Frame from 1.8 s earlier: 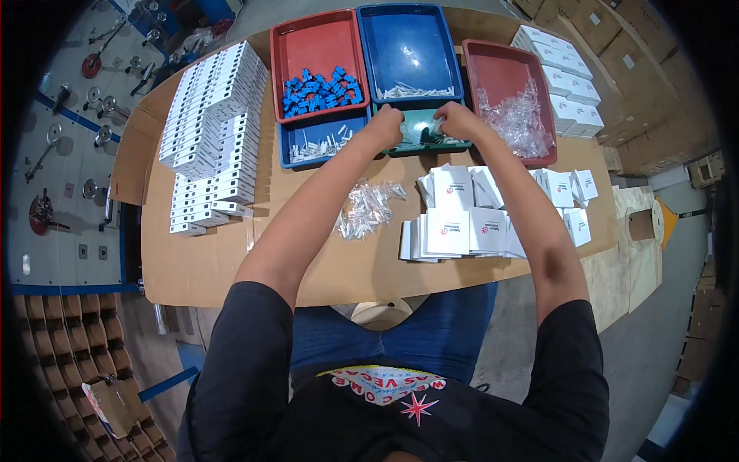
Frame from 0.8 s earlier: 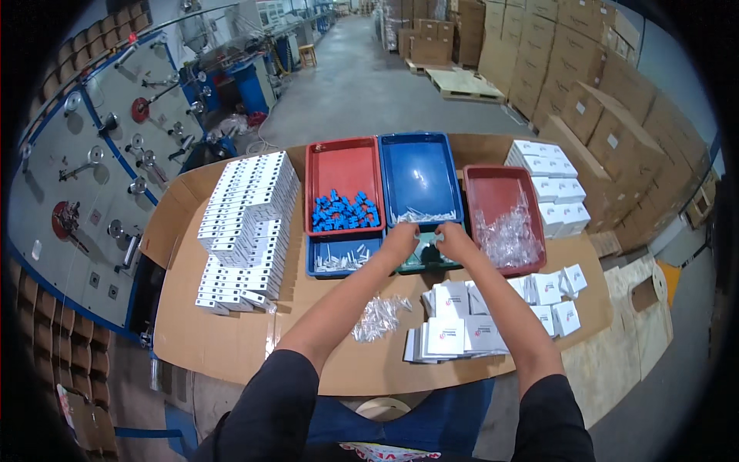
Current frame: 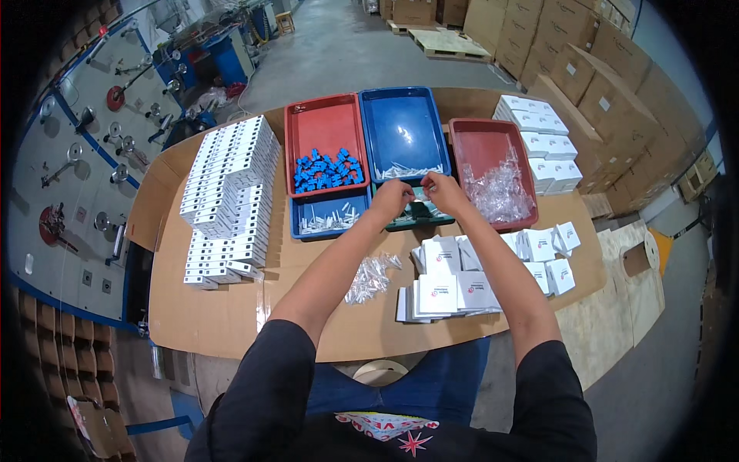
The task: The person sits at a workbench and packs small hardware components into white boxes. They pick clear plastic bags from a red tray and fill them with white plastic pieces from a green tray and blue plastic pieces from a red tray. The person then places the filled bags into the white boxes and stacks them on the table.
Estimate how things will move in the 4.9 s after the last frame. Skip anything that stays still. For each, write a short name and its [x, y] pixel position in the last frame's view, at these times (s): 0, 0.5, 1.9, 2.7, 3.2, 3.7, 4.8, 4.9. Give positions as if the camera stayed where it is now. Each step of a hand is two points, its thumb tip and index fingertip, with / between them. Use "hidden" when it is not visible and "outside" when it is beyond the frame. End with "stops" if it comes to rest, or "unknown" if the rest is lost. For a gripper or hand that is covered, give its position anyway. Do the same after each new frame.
small clear plastic parts bag: [423, 195] [423, 199] [469, 172] hidden hidden hidden hidden hidden
small clear plastic parts bag: hidden hidden [352, 264] [346, 264] [352, 255] [385, 239] [394, 203] [390, 199]
small clear plastic parts bag: [394, 261] [394, 261] [394, 261] [390, 257] [401, 240] [403, 241] [418, 210] [412, 204]
left hand: [410, 199]/[408, 195] [413, 196]/[410, 193] [355, 267]/[350, 262] [344, 262]/[345, 257] [352, 246]/[349, 249] [392, 233]/[391, 231] [393, 202]/[387, 195] [392, 199]/[388, 191]
right hand: [427, 191]/[424, 184] [422, 197]/[423, 191] [465, 182]/[466, 177] [387, 253]/[387, 246] [398, 229]/[398, 226] [404, 227]/[397, 220] [413, 203]/[418, 199] [414, 204]/[416, 198]

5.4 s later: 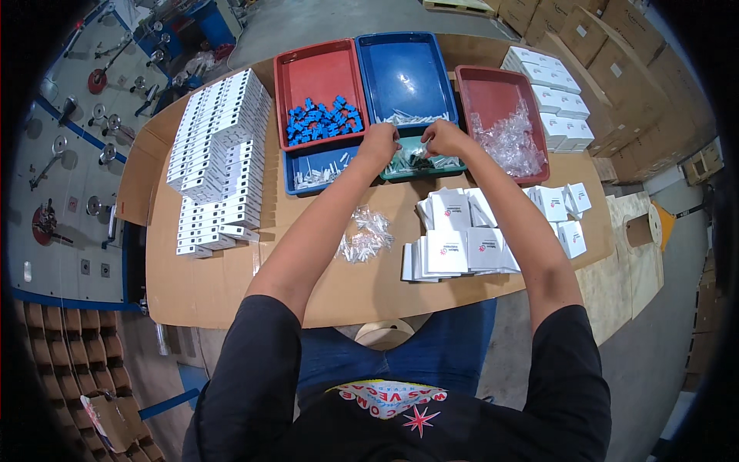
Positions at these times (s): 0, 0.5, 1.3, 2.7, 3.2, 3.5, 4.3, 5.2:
small clear plastic parts bag: [401, 149] [399, 140] [511, 112] hidden hidden hidden hidden hidden
small clear plastic parts bag: [421, 150] [422, 140] [511, 112] hidden hidden hidden hidden hidden
small clear plastic parts bag: hidden hidden hidden [318, 269] [344, 254] [335, 261] [340, 255] [403, 156]
small clear plastic parts bag: hidden hidden hidden [351, 274] [367, 269] [363, 273] [380, 267] [429, 153]
left hand: [398, 144]/[393, 140] [399, 131]/[397, 127] [342, 205]/[335, 206] [315, 254]/[325, 266] [357, 248]/[358, 248] [352, 256]/[352, 254] [334, 241]/[353, 236] [398, 152]/[398, 145]
right hand: [426, 150]/[424, 144] [425, 136]/[427, 133] [504, 116]/[511, 109] [352, 272]/[352, 269] [365, 265]/[362, 256] [367, 262]/[355, 255] [373, 257]/[385, 257] [435, 146]/[429, 138]

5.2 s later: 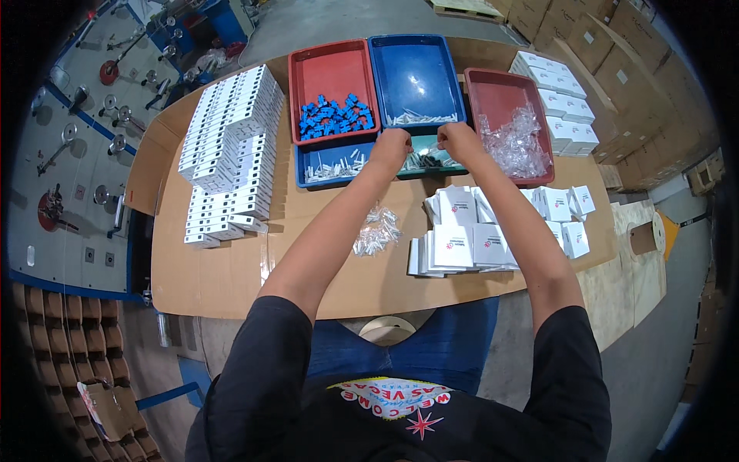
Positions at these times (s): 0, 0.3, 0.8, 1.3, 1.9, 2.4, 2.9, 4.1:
small clear plastic parts bag: [412, 154] [413, 149] [421, 149] [427, 149] [512, 116] hidden hidden hidden
small clear plastic parts bag: [438, 151] [438, 150] [435, 150] [438, 149] [512, 116] hidden hidden hidden
small clear plastic parts bag: hidden hidden hidden hidden hidden [367, 209] [358, 207] [344, 220]
small clear plastic parts bag: hidden hidden hidden hidden hidden hidden [374, 210] [397, 202]
left hand: [407, 149]/[407, 143] [405, 139]/[412, 135] [419, 144]/[419, 134] [421, 144]/[418, 136] [359, 208]/[353, 207] [365, 207]/[359, 203] [358, 199]/[356, 196] [340, 201]/[354, 207]
right hand: [443, 145]/[438, 137] [443, 144]/[442, 141] [444, 143]/[443, 138] [450, 140]/[449, 137] [503, 120]/[523, 110] [404, 201]/[409, 192] [384, 205]/[385, 198] [397, 181]/[390, 189]

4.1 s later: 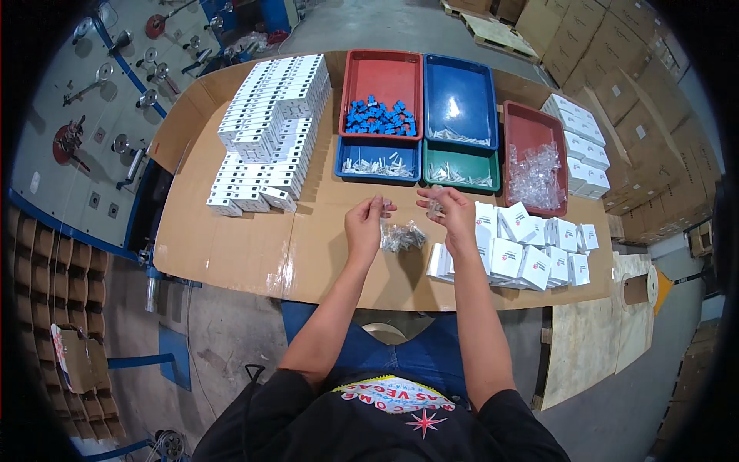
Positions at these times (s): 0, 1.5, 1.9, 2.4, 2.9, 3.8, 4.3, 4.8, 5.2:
small clear plastic parts bag: [380, 213] [450, 162] [454, 156] [526, 159] hidden hidden hidden hidden hidden
small clear plastic parts bag: [434, 206] [475, 166] [472, 158] [526, 159] hidden hidden hidden hidden hidden
small clear plastic parts bag: hidden hidden hidden hidden [387, 235] [378, 233] [381, 228] [444, 172] [440, 168]
small clear plastic parts bag: hidden hidden hidden hidden hidden [415, 214] [427, 213] [459, 173] [460, 169]
left hand: [381, 194]/[391, 203] [445, 162]/[445, 153] [451, 150]/[448, 147] [441, 163]/[435, 161] [395, 236]/[392, 230] [369, 221]/[372, 217] [382, 209]/[379, 216] [446, 161]/[438, 167] [436, 162]/[433, 158]
right hand: [439, 186]/[430, 192] [482, 161]/[478, 155] [480, 155]/[480, 153] [531, 158]/[532, 156] [510, 156]/[512, 149] [415, 205]/[409, 202] [427, 204]/[436, 208] [456, 164]/[465, 169] [462, 170]/[469, 167]

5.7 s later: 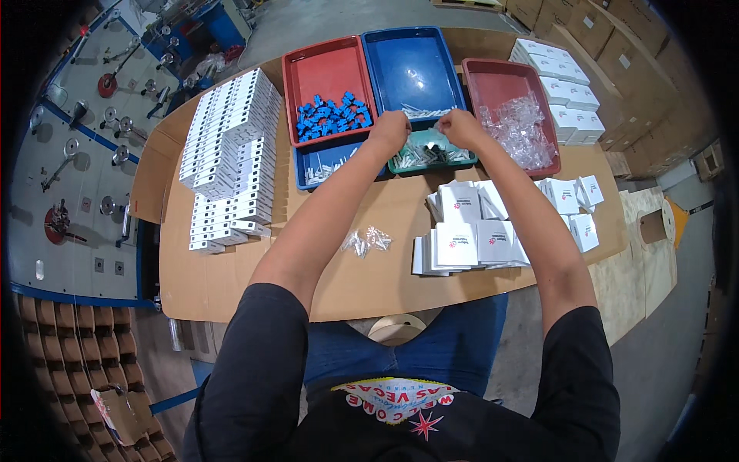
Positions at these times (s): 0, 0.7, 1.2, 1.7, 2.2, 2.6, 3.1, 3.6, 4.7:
small clear plastic parts bag: [411, 137] [403, 139] [403, 141] [402, 127] [431, 149] [532, 120] hidden hidden hidden
small clear plastic parts bag: [438, 135] [436, 141] [437, 142] [438, 142] [440, 148] [532, 120] hidden hidden hidden
small clear plastic parts bag: hidden hidden hidden hidden hidden [358, 245] [357, 246] [348, 266] [345, 237]
small clear plastic parts bag: hidden hidden hidden hidden hidden [381, 240] [381, 240] [371, 256] [376, 240]
left hand: [405, 132]/[405, 130] [403, 135]/[399, 130] [408, 127]/[398, 128] [405, 130]/[400, 127] [419, 143]/[420, 146] [355, 211]/[353, 209] [351, 241]/[349, 239] [346, 262]/[348, 255] [351, 226]/[355, 229]
right hand: [441, 129]/[440, 127] [437, 128]/[438, 132] [440, 130]/[439, 134] [439, 129]/[436, 132] [446, 139]/[442, 135] [532, 107]/[531, 111] [390, 215]/[392, 204] [374, 243]/[375, 238] [383, 224]/[387, 227]

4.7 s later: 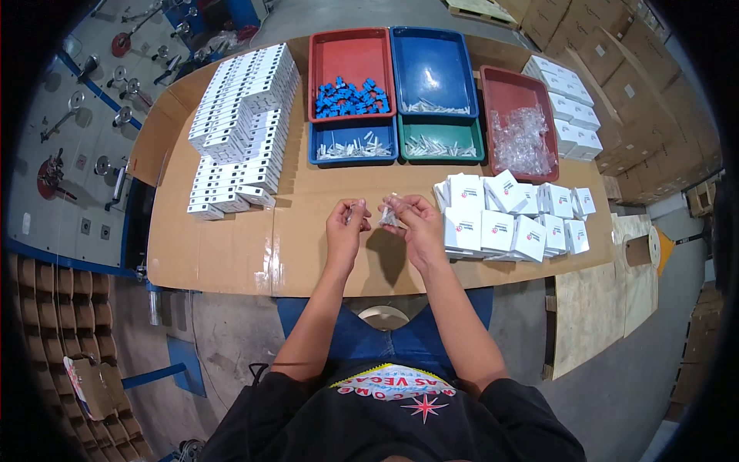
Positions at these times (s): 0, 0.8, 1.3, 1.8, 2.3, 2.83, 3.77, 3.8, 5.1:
small clear plastic parts bag: [356, 211] [401, 119] [424, 96] [424, 90] [434, 85] [490, 107] hidden hidden hidden
small clear plastic parts bag: [389, 215] [451, 133] [450, 100] [454, 89] [448, 90] [490, 107] hidden hidden hidden
left hand: [362, 202]/[364, 206] [420, 116]/[414, 127] [424, 100]/[420, 91] [423, 89]/[424, 87] [428, 84]/[428, 79] [402, 142]/[400, 143] outside/[270, 456] outside/[267, 461] outside
right hand: [396, 202]/[399, 205] [448, 120]/[440, 120] [452, 102]/[446, 96] [460, 86]/[454, 85] [451, 87]/[452, 88] [498, 106]/[494, 104] [518, 119]/[530, 107] [515, 114]/[525, 102] [356, 223]/[351, 208]

